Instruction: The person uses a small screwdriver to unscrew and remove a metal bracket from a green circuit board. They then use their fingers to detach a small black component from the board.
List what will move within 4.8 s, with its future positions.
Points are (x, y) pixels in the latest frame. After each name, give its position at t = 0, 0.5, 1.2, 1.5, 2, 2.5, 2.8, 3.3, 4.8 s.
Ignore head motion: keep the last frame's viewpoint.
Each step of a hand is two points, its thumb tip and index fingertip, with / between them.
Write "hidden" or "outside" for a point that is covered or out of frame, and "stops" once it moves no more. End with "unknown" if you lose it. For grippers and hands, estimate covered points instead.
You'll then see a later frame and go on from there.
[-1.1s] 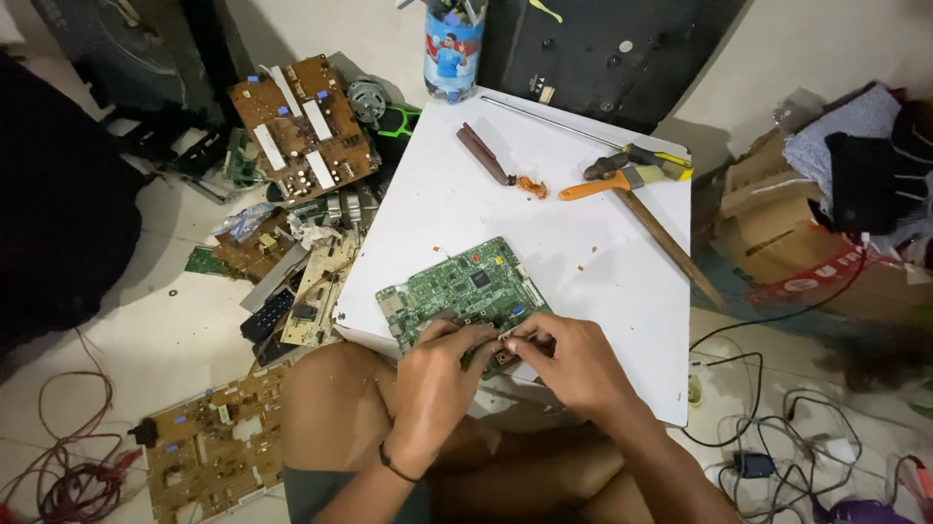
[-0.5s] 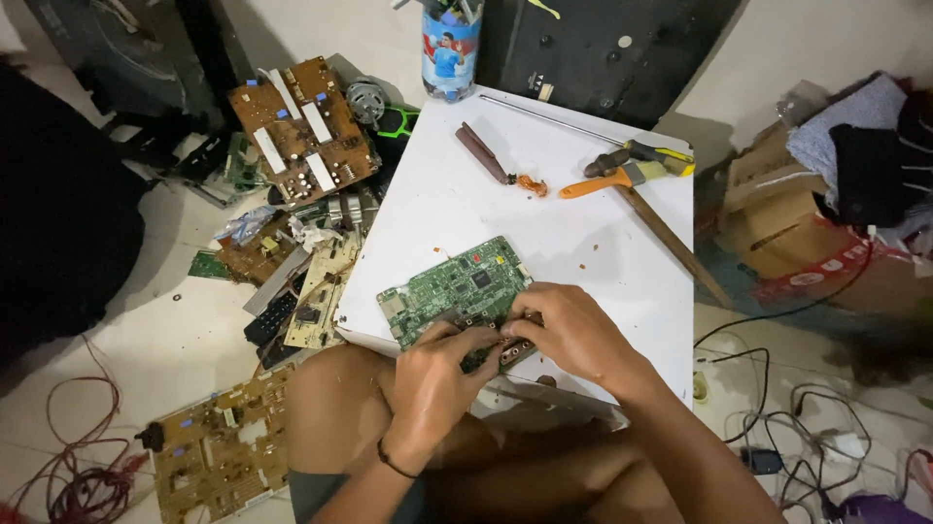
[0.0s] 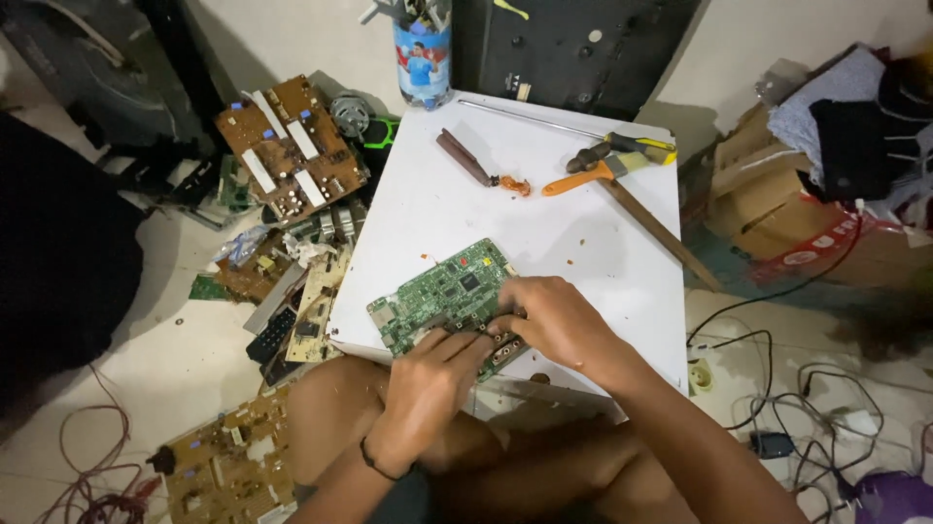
green circuit board: (452, 310) (456, 308) (461, 304) (466, 305) (465, 302) (463, 303) (465, 304) (473, 303) (480, 303)
left hand: (479, 346)/(491, 344) (488, 345)/(491, 342) (488, 341)/(494, 328) (496, 342)/(494, 342) (496, 343)/(492, 340) (491, 341)/(507, 319) (487, 341)/(512, 325) (488, 337)/(515, 324) (484, 343)/(523, 329)
right hand: (496, 323)/(507, 308) (512, 329)/(513, 326) (544, 352)/(533, 353) (532, 339)/(533, 341) (529, 319)/(532, 320) (522, 318)/(532, 317) (521, 318)/(536, 320) (550, 335)/(540, 323) (550, 339)/(551, 336)

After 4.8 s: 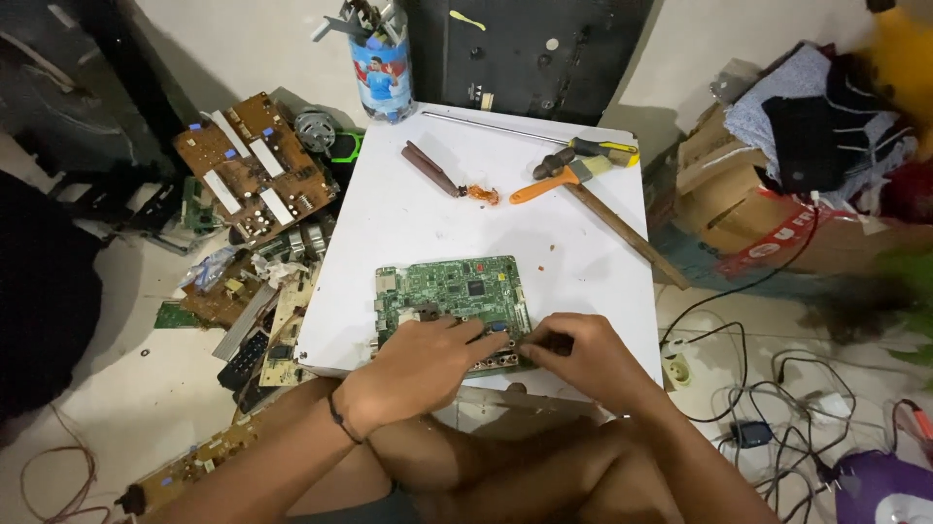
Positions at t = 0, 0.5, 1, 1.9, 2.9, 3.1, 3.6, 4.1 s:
right hand: (524, 349)/(526, 346) (524, 333)/(523, 333) (523, 330)/(520, 335) (527, 343)/(528, 340) (532, 350)/(523, 346) (529, 361)/(520, 355) (520, 330)/(532, 335) (494, 328)/(505, 350)

